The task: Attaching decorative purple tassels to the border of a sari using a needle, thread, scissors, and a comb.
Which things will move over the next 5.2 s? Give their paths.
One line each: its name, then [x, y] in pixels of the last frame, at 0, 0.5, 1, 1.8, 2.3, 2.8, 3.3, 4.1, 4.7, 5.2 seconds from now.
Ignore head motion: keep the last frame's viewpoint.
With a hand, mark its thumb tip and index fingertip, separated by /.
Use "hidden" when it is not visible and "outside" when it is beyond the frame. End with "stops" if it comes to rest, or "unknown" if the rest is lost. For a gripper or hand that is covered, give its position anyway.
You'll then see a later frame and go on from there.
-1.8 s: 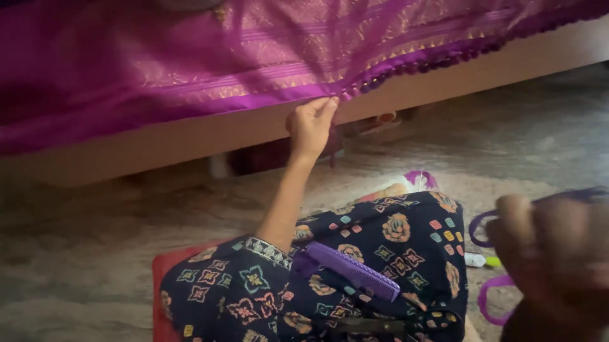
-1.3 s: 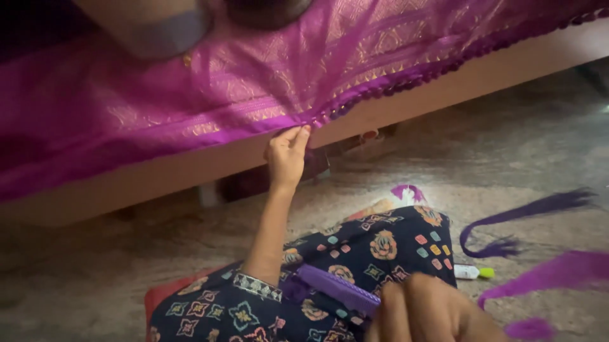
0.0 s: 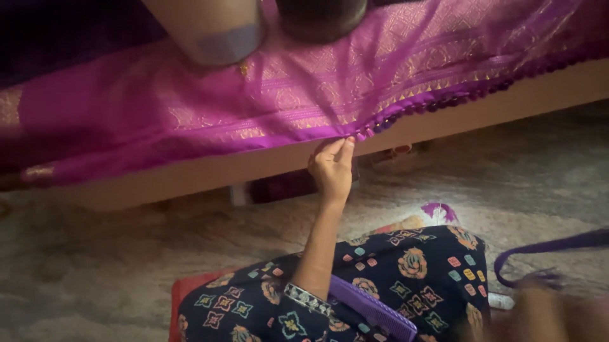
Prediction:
magenta thread tassel: [353, 154] [358, 167] [361, 167] [348, 156] [348, 164] [344, 155] [346, 157] [346, 149] [347, 158] [352, 152]
left hand: [349, 139]/[345, 136] [355, 144]/[362, 143] [359, 144]/[367, 143] [348, 149]/[345, 144] [343, 150]/[348, 148] [343, 149]/[341, 147] [342, 150]/[341, 147] [345, 146]/[341, 144] [345, 147]/[344, 144] [349, 146]/[348, 145]

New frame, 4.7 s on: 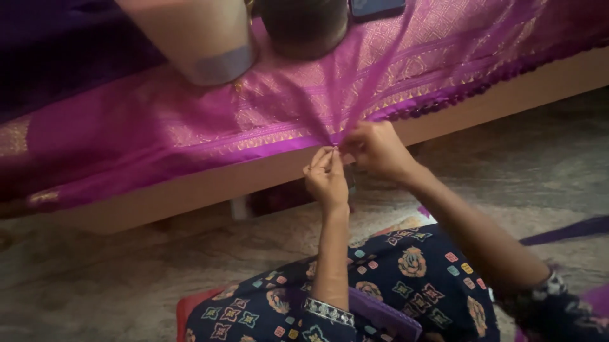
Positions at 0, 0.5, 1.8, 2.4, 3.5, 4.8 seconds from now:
magenta thread tassel: [341, 160] [345, 154] [348, 157] [350, 169] [346, 172] [357, 170]
left hand: [337, 150]/[337, 147] [342, 148]/[340, 147] [347, 152]/[339, 146] [340, 144]/[342, 141] [333, 140]/[331, 144] [343, 139]/[340, 139]
right hand: [345, 150]/[340, 144] [352, 153]/[346, 143] [347, 137]/[344, 142] [351, 145]/[352, 147] [354, 144]/[356, 144] [359, 142]/[358, 135]

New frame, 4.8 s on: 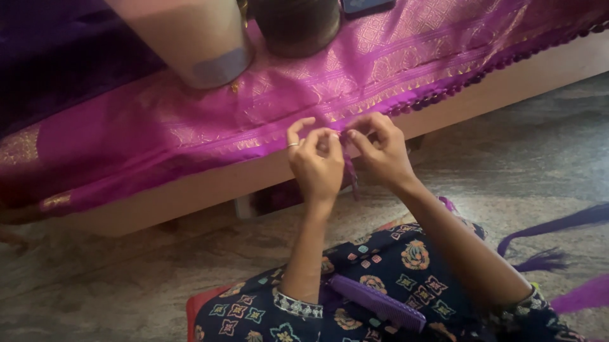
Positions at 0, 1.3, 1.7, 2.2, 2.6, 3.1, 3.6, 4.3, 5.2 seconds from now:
magenta thread tassel: [348, 163] [346, 150] [344, 163] [346, 151] [341, 159] [344, 159] [346, 166] [345, 155] [343, 156]
left hand: [333, 133]/[331, 133] [336, 120]/[337, 139] [326, 126]/[336, 130] [336, 136]/[333, 136] [324, 132]/[323, 133] [336, 146]/[328, 139] [343, 149]/[342, 143] [339, 148]/[338, 144] [336, 160]/[333, 157]
right hand: [349, 135]/[348, 128] [352, 126]/[353, 126] [355, 136]/[356, 137] [356, 144]/[352, 133] [340, 148]/[335, 149] [351, 154]/[346, 144] [351, 140]/[349, 131] [348, 136]/[347, 133] [340, 147]/[339, 155]

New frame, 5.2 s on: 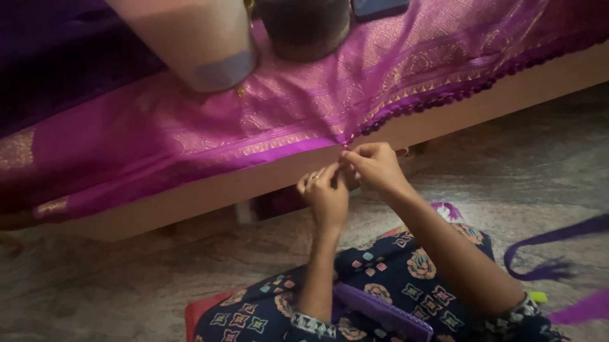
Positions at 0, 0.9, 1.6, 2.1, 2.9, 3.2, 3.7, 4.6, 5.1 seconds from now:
large black-handled scissors: hidden hidden hidden hidden outside [443, 222] [428, 198] [426, 197] [431, 191]
magenta thread tassel: [348, 163] [350, 163] [345, 161] [346, 159] [344, 151] [349, 164] [339, 157] [341, 158] [347, 158]
left hand: [340, 167]/[338, 163] [347, 134]/[338, 131] [342, 147]/[338, 148] [334, 141]/[337, 145] [337, 141]/[338, 144] [338, 144]/[340, 146] [334, 147]/[335, 151] [337, 152]/[338, 156] [340, 152]/[340, 156]
right hand: [345, 154]/[344, 162] [349, 158]/[343, 155] [349, 160]/[345, 156] [415, 307]/[418, 305] outside [464, 265]/[464, 265] [459, 225]/[459, 231] [463, 223]/[465, 230] [454, 218]/[458, 221]

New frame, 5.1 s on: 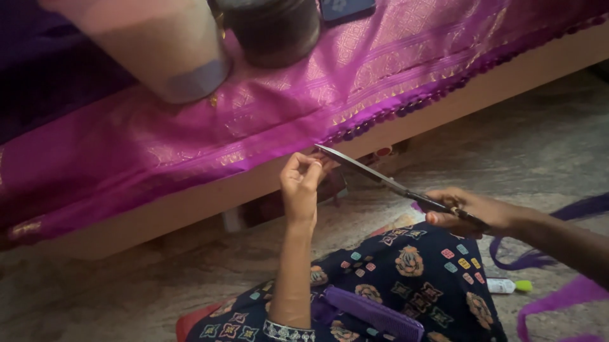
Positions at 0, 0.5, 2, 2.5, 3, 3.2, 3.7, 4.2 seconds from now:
large black-handled scissors: [407, 193] [418, 200] [396, 169] [395, 165] [396, 164] [399, 164] stops
magenta thread tassel: [324, 165] [319, 158] [325, 180] [326, 176] [326, 176] [326, 176] [326, 181] [328, 174]
left hand: [316, 160]/[316, 164] [310, 154]/[294, 151] [319, 160]/[321, 153] stops
right hand: [429, 218]/[435, 221] [443, 225]/[451, 229] [418, 208]/[433, 189] [421, 199]/[441, 188] [428, 194]/[443, 186] [432, 194]/[445, 185] [426, 199]/[443, 186] [423, 197]/[445, 187]

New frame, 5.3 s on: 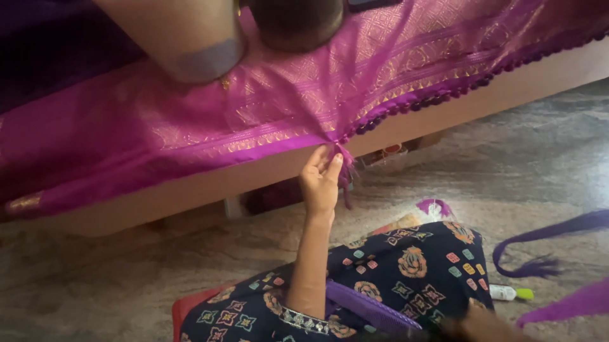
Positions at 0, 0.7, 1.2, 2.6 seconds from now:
right hand: [440, 319]/[441, 300] [353, 162]/[345, 144] [354, 159]/[348, 147] [352, 143]/[350, 144]

